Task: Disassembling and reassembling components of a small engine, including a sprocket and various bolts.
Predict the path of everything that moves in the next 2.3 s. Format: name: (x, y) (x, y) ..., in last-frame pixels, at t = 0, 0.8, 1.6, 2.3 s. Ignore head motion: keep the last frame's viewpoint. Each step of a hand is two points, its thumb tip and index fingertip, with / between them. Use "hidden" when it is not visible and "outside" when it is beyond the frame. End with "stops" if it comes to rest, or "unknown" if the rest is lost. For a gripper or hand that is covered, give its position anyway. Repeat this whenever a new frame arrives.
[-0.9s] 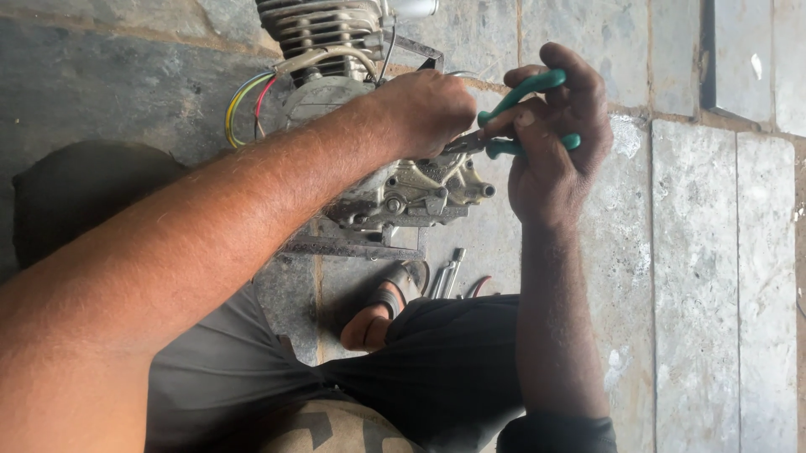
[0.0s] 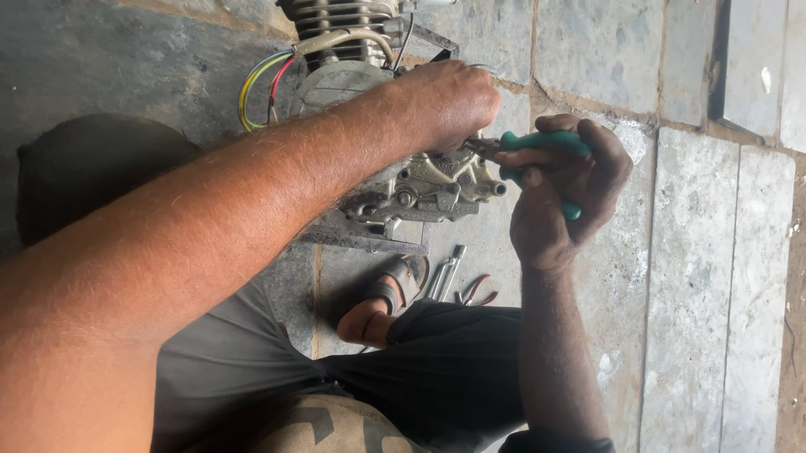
green-handled pliers: (519, 156) (504, 161) (471, 162) (484, 155)
left hand: (455, 124)/(455, 122) (462, 120)/(460, 119) (448, 123)/(452, 120) (478, 126)/(480, 118)
right hand: (532, 166)/(583, 129) (505, 194)/(572, 139) (467, 206)/(485, 110) (483, 208)/(527, 79)

